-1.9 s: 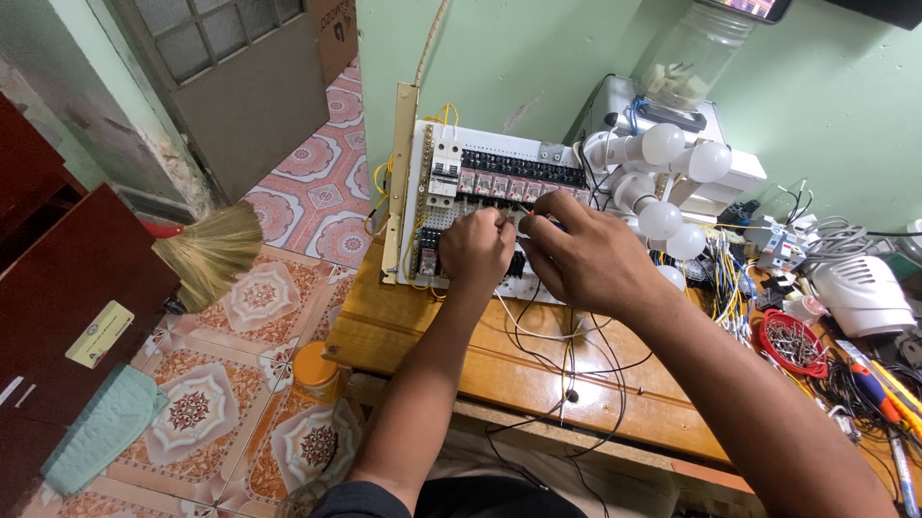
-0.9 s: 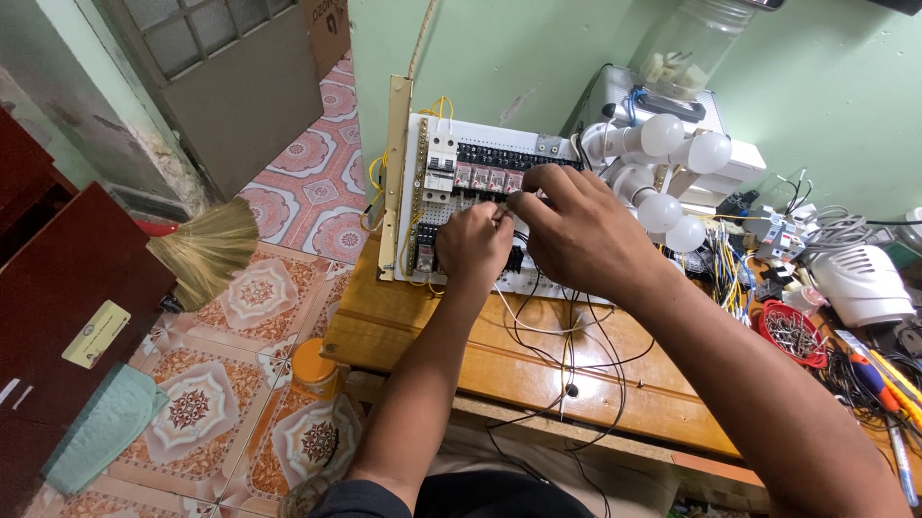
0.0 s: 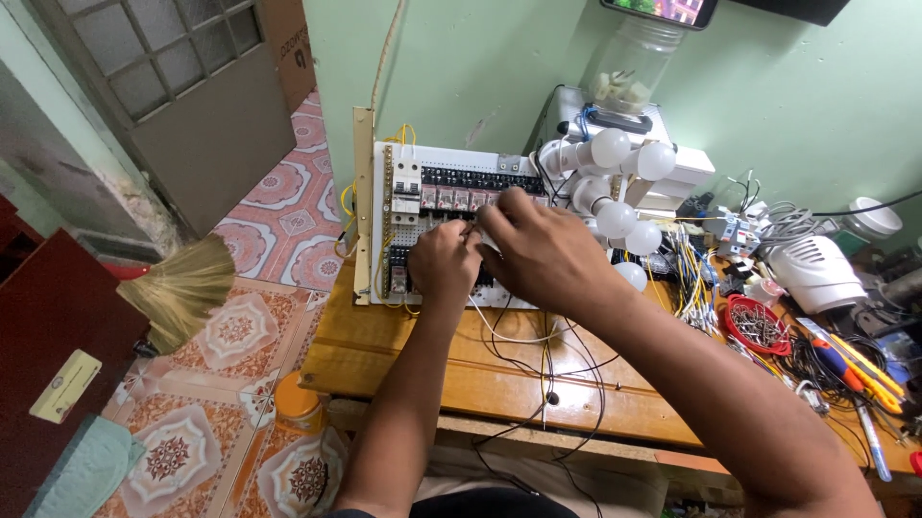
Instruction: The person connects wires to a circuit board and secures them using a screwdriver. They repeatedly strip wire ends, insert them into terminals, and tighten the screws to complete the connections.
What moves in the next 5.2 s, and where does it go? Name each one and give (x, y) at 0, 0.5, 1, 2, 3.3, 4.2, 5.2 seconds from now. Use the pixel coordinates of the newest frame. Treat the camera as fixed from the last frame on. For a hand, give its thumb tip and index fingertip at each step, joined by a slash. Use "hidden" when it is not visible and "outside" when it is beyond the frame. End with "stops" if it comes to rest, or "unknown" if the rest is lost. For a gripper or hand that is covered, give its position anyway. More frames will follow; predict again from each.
orange and blue screwdriver: (475, 227) (477, 227) (472, 226) (486, 228) (647, 375) (625, 370) hidden
white wire: (516, 341) (515, 339) (515, 341) (513, 340) (515, 339) (523, 344) (493, 265)
left hand: (474, 238)/(474, 246) (468, 238)/(472, 247) (477, 237)/(475, 242) (468, 242)/(467, 243) (475, 241)/(471, 251) (475, 242)/(472, 254) (469, 229)/(472, 226)
right hand: (477, 246)/(488, 225) (501, 240)/(498, 223) (502, 241)/(480, 210) (481, 245)/(505, 232) (650, 387)/(657, 374) (599, 360)/(597, 346) (506, 284)/(500, 283)

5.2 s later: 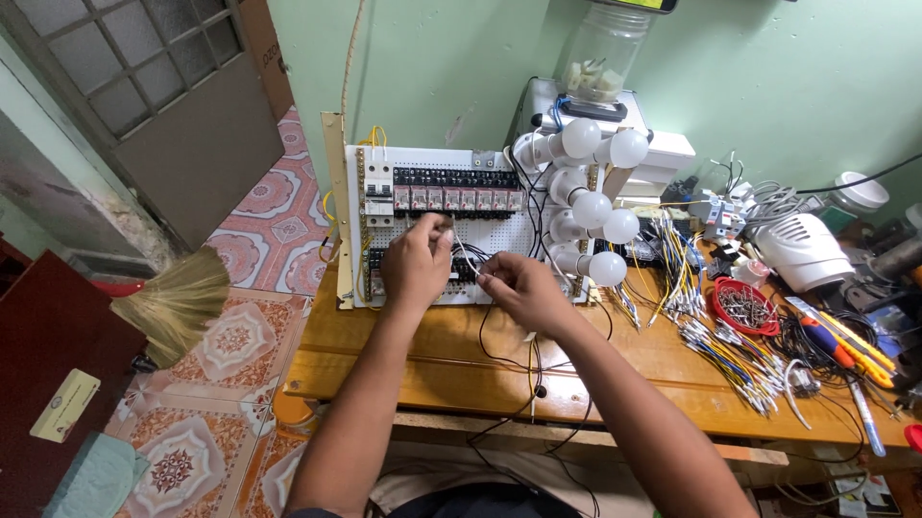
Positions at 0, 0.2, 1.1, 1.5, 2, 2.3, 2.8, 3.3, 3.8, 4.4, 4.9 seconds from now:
white wire: (471, 265) (482, 260) (481, 249) (471, 245) (480, 241) (478, 245) (473, 248) (471, 249) (476, 254) (493, 242) (506, 238)
left hand: (445, 230)/(449, 226) (462, 255)/(467, 243) (455, 245)/(452, 231) (450, 245)/(446, 230) (451, 243)/(446, 229) (452, 244)/(448, 230) (450, 244)/(447, 237) stops
right hand: (484, 283)/(479, 283) (495, 266)/(500, 266) (489, 239)/(485, 237) (482, 241)/(477, 235) (483, 240)/(486, 236) (482, 246)/(481, 234) (479, 242)/(475, 230) (482, 240)/(484, 225) (482, 251)/(488, 255) (489, 244)/(496, 242) (503, 238)/(516, 248)

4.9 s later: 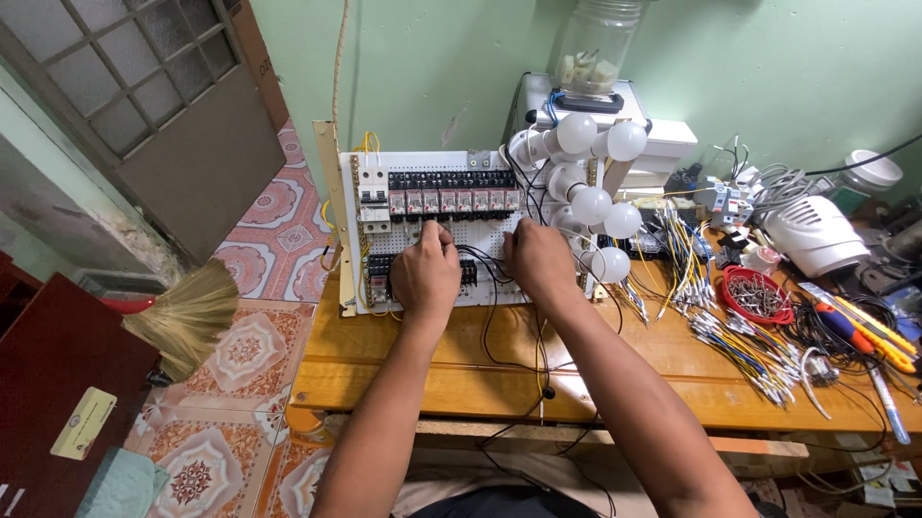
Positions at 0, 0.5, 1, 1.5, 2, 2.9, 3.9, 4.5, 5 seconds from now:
white wire: (507, 237) (514, 215) (528, 200) (548, 175) (535, 165) (540, 129) (564, 109) (564, 110) (555, 112)
left hand: (446, 245)/(446, 244) (446, 244)/(446, 243) (444, 245)/(446, 244) (444, 246)/(446, 246) (443, 243)/(446, 249) (538, 176)/(539, 152) (541, 143)/(566, 108) (558, 138)/(565, 116) (531, 134)/(552, 107)
right hand: (504, 237)/(518, 247) (511, 217)/(520, 227) (541, 227)/(538, 218) (580, 178)/(564, 168) (552, 153)/(545, 146) (555, 127)/(554, 123) (595, 118)/(582, 105) (596, 109)/(584, 107) (591, 105)/(577, 101)

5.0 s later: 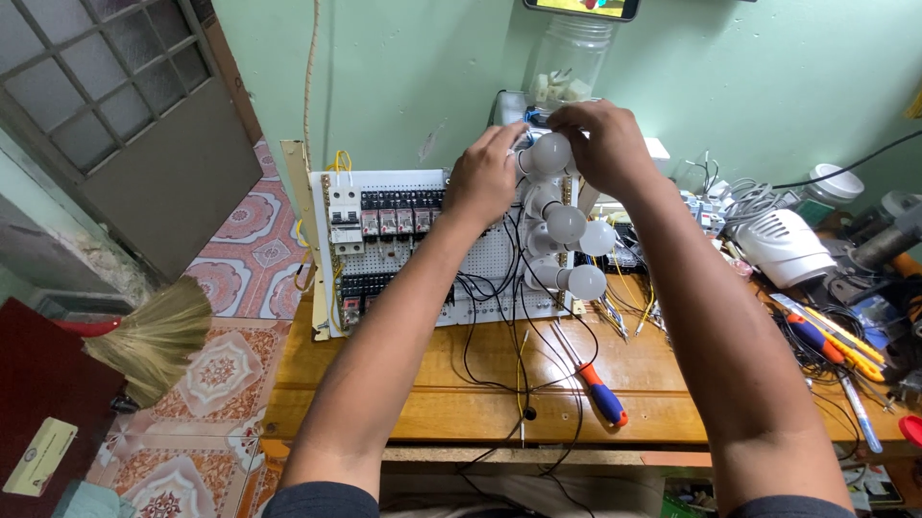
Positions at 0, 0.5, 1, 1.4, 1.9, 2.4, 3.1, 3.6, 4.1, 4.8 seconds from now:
white wire: (530, 132) (503, 151) (497, 150) (495, 153) (498, 162) (499, 156) stops
left hand: (507, 154)/(527, 127) (493, 163)/(505, 151) (494, 177)/(500, 149) (496, 182)/(498, 154) (492, 184)/(521, 150) (492, 191)/(525, 153) (495, 186)/(524, 141) (492, 170)/(508, 90) (523, 346)/(517, 314) (545, 433)/(541, 416)
right hand: (566, 126)/(552, 121) (647, 179)/(643, 168) (666, 236)/(663, 228) (649, 250)/(646, 241) (649, 251)/(647, 242) (648, 251)/(645, 243) (644, 253)/(641, 244) (638, 253)/(636, 248) (643, 253)/(642, 245) (630, 271)/(627, 263)

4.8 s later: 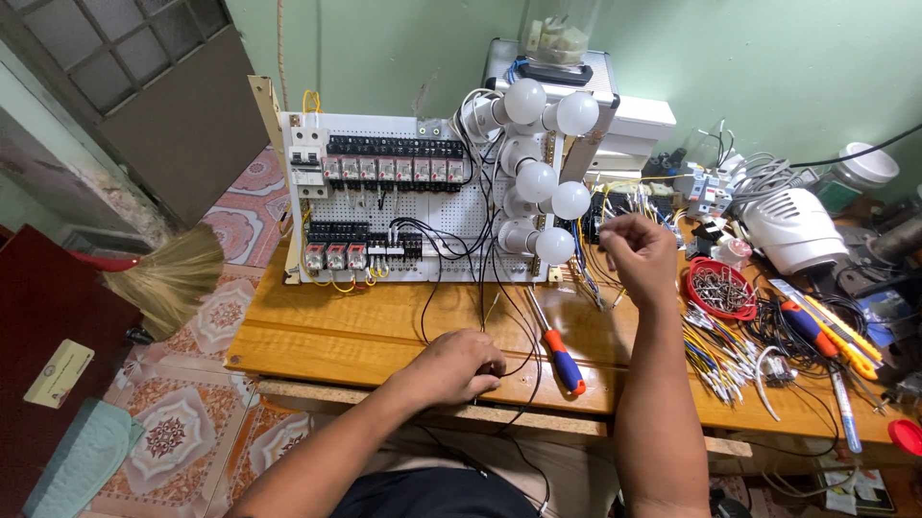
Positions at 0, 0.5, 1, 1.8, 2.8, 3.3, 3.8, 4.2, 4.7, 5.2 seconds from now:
black wire with white sleeve: (539, 367) (539, 367) (517, 354) (517, 367) (620, 375) (545, 417) (394, 464) (412, 439) (362, 418) (389, 403)
black wire: (425, 334) (414, 333) (400, 329) (387, 322) (388, 365) (398, 348) (350, 330) stops
left hand: (497, 388)/(497, 373) (453, 367)/(440, 367) (447, 363)/(442, 353) (387, 341)/(384, 320) (466, 447)/(466, 401) (469, 417)/(470, 369) (404, 438)/(443, 426) (369, 425)/(394, 420) (275, 351)/(292, 318) (343, 328)/(366, 321)
right hand: (604, 235)/(602, 226) (550, 315)/(526, 285) (534, 332)/(512, 321) (516, 329)/(509, 316) (703, 469)/(704, 460) (625, 491)/(640, 471) (438, 489)/(434, 474) (434, 462)/(433, 455) (430, 466)/(424, 444) (530, 328)/(556, 278)

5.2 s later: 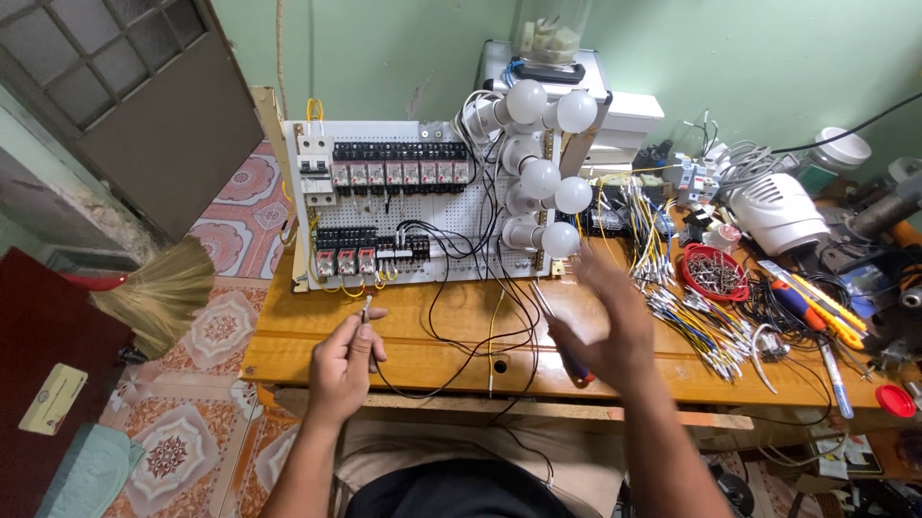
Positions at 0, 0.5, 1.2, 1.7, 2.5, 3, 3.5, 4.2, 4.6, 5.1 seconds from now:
black wire with white sleeve: (411, 397) (422, 396) (410, 398) (440, 410) (438, 411) (442, 419) (445, 414) (444, 414) (443, 400) (458, 332)
left hand: (362, 327)/(383, 319) (384, 328)/(401, 320) (379, 327)/(386, 322) (427, 325)/(428, 324) (430, 323)/(436, 321) (435, 328)/(438, 324) (434, 323)/(434, 322) (441, 329)/(439, 327) (431, 304)/(430, 310) (426, 212)/(425, 216)
right hand: (546, 315)/(570, 265) (561, 177)/(591, 122) (466, 300)/(464, 284) (453, 320)/(451, 303) (437, 323)/(438, 319) (448, 317)/(449, 328) (448, 314)/(450, 322) (452, 315)/(453, 318) (485, 320)/(492, 293) (607, 323)/(610, 319)

